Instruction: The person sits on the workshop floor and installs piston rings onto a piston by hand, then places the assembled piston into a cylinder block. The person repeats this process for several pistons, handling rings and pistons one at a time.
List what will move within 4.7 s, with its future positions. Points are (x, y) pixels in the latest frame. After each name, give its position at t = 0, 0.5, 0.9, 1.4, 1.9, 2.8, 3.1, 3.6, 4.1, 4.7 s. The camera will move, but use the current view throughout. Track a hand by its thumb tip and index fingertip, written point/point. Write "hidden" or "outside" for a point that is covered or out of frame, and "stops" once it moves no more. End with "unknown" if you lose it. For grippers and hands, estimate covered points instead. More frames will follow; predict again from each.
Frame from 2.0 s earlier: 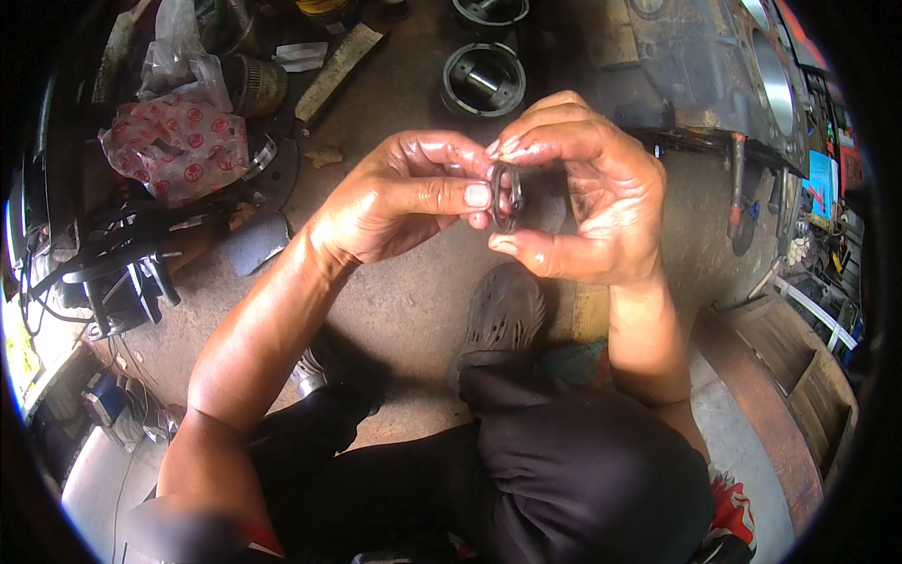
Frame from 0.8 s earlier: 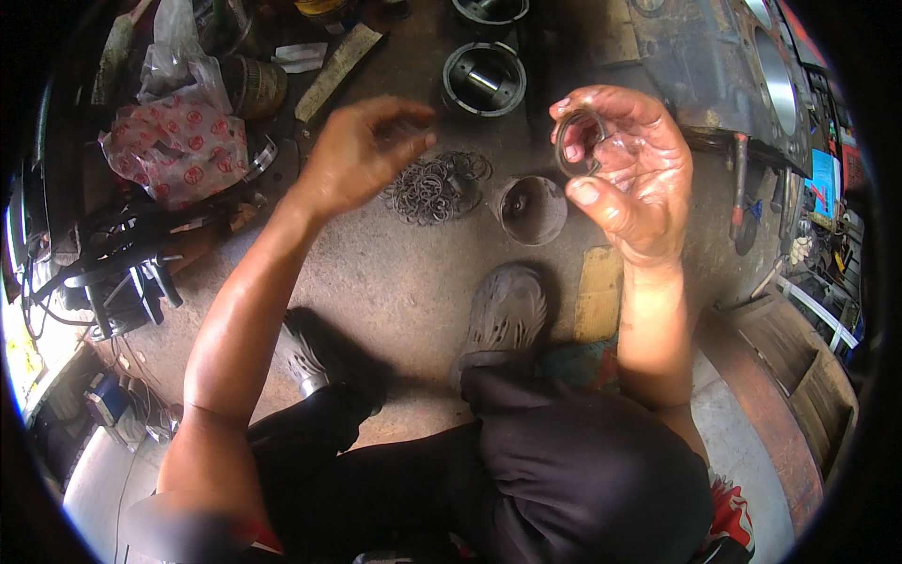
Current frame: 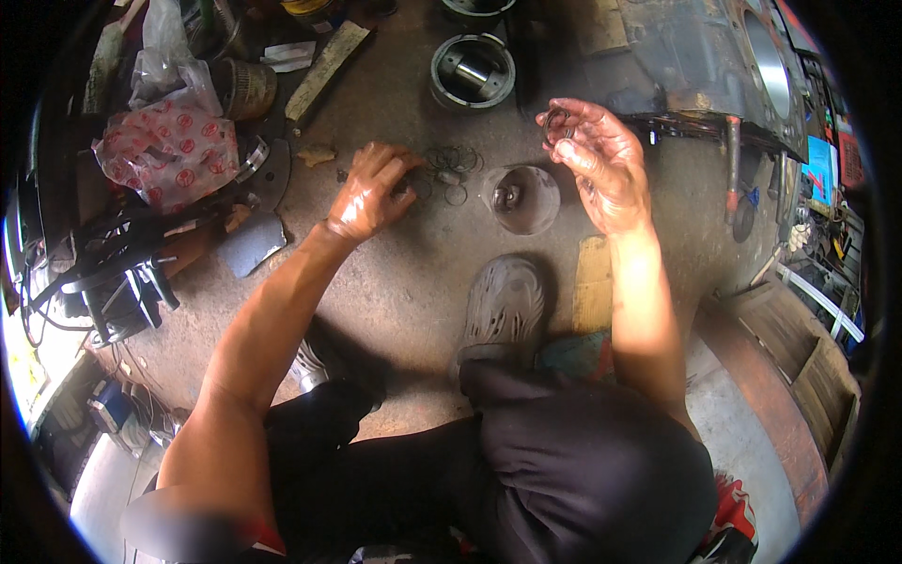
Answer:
stack of metal snap rings: (560, 128) (564, 130) (570, 132) (575, 139) (580, 137) (564, 131) (565, 134) (557, 129) (562, 133) (564, 132)
tangled heap of dark snap rings: (402, 183) (484, 132) (503, 167) (517, 195) stops
left hand: (406, 193)/(417, 160) (486, 147)/(490, 105) (552, 231)/(569, 200) (391, 163)/(392, 143) (351, 184)/(362, 175) (411, 200)/(413, 171) (412, 214)/(419, 178) (416, 213)/(422, 192) (420, 210)/(419, 176) (425, 221)/(426, 204)
right hand: (560, 146)/(553, 100) (576, 137)/(562, 103) (580, 139)/(570, 108) (582, 146)/(572, 118) (585, 145)/(577, 117) (569, 142)/(558, 110) stops

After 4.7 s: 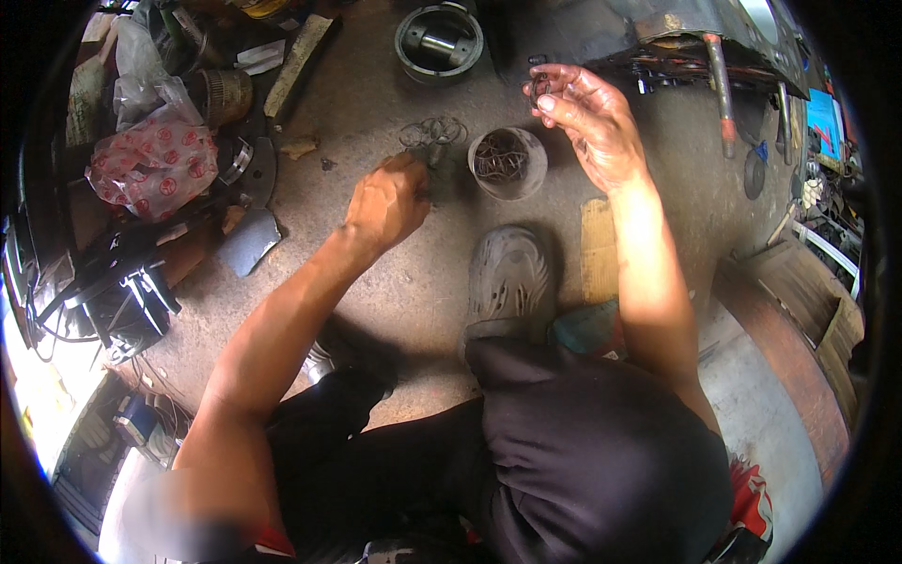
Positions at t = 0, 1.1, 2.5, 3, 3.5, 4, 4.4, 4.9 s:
stack of metal snap rings: (541, 89) (586, 120) (509, 115) (522, 112) (544, 112) (564, 129) (570, 130) (571, 136)
small cluster of dark snap rings: (433, 134) (433, 134) (433, 134) (433, 134) (433, 134) (433, 134) (445, 149) hidden
left hand: (416, 199)/(416, 182) (421, 211)/(426, 176) (388, 213)/(399, 194) (380, 207)/(382, 190) (511, 174)/(484, 147) (455, 177)/(461, 121) (434, 167)/(446, 152) (416, 173)/(416, 148)
right hand: (542, 99)/(533, 74) (616, 145)/(572, 90) (517, 121)/(509, 98) (524, 117)/(518, 92) (545, 106)/(538, 91) (566, 120)/(558, 112) stops

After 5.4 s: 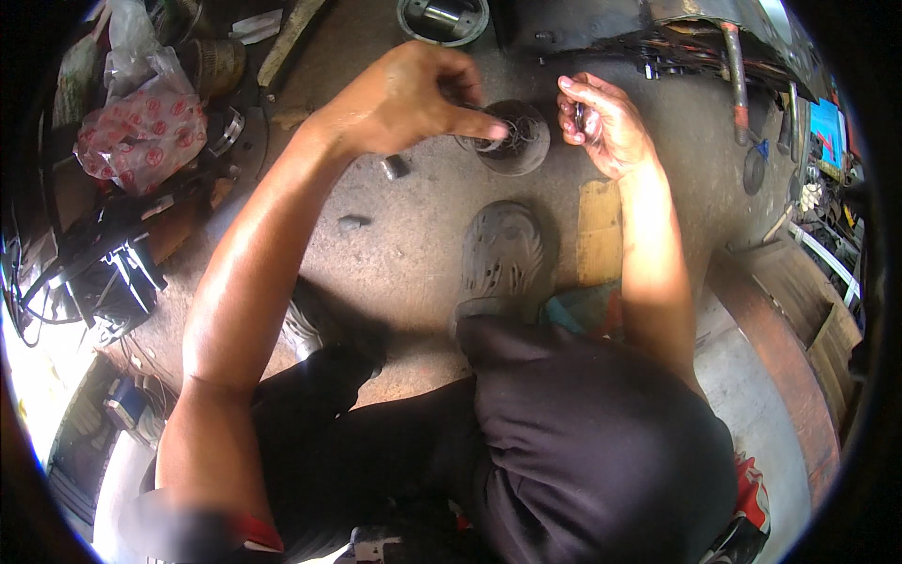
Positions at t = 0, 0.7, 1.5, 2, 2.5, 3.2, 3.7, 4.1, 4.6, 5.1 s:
translucent plastic cup: (514, 140) (514, 140) (507, 136) (442, 107) (420, 103) (349, 96) (264, 120) (264, 120) (264, 120) hidden
short shiny metal cylinder: (395, 166) (395, 166) (380, 190) (373, 202) hidden hidden hidden hidden hidden hidden
left hand: (495, 136)/(460, 114) (402, 140)/(398, 118) (373, 224)/(410, 184) (356, 218)/(374, 205) (390, 196)/(403, 196) (386, 166)/(402, 129) (286, 314)/(276, 268) outside/(122, 528) unknown
right hand: (564, 81)/(571, 95) (545, 95)/(570, 103) (530, 118)/(558, 134) (487, 92)/(523, 108) (465, 95)/(498, 111) (407, 100)/(431, 114) (349, 100)/(396, 100) (428, 156)/(428, 143) (744, 23)/(728, 33) unknown

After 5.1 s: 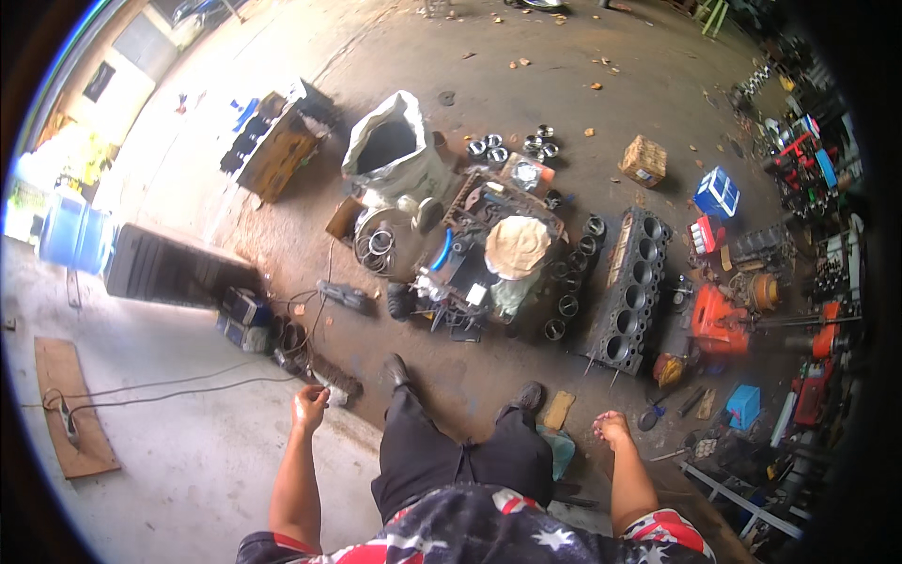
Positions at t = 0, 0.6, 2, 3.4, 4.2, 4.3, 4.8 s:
left hand: (326, 392)/(324, 391) (242, 349)/(245, 350) (217, 197)/(219, 205) (315, 63)/(311, 70) outside outside outside
right hand: (595, 422)/(596, 419) (440, 362)/(439, 360) (334, 120)/(335, 115) (485, 52)/(498, 55) (458, 93)/(461, 96) (472, 101)/(474, 103) (517, 128)/(516, 130)

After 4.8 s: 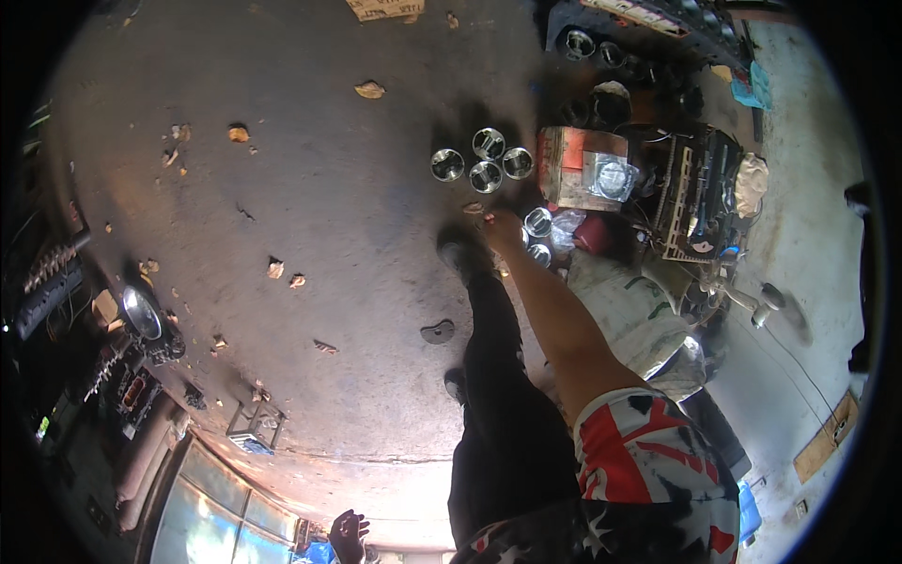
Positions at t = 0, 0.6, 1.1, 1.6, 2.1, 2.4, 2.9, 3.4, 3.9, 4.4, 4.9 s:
left hand: (355, 519)/(351, 511) (340, 508)/(336, 496) (353, 523)/(350, 515) (423, 521)/(424, 514) (410, 477)/(415, 472) (308, 461)/(311, 453) (202, 437)/(212, 425) (89, 328)/(94, 324) (61, 269)/(61, 274) (46, 234)/(46, 239) unknown
right hand: (483, 221)/(484, 220) (492, 185)/(495, 182) (520, 140)/(453, 151) (403, 298)/(417, 298) (503, 339)/(511, 345) (344, 301)/(371, 313) (166, 258)/(181, 258) (147, 226)/(160, 235) (87, 143)/(93, 137) unknown

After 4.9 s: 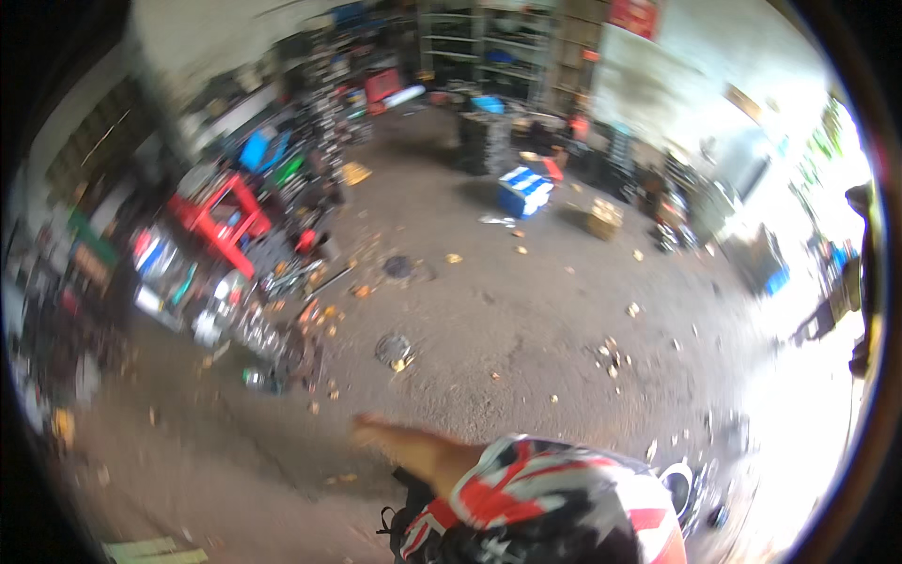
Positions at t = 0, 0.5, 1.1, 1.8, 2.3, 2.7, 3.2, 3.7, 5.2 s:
left hand: (308, 536)/(311, 536) (265, 489)/(267, 491) (375, 388)/(372, 394) (558, 211)/(554, 212) (588, 197)/(583, 199) (592, 184)/(589, 187) (613, 135)/(608, 138) (614, 121)/(611, 124) (623, 107)/(622, 110)
right hand: (347, 439)/(347, 429) (183, 357)/(189, 340) (616, 384)/(614, 395) (650, 370)/(644, 378) (699, 259)/(697, 268) (697, 218)/(696, 226) (696, 206)/(695, 211) (699, 151)/(697, 156) (651, 84)/(649, 87)

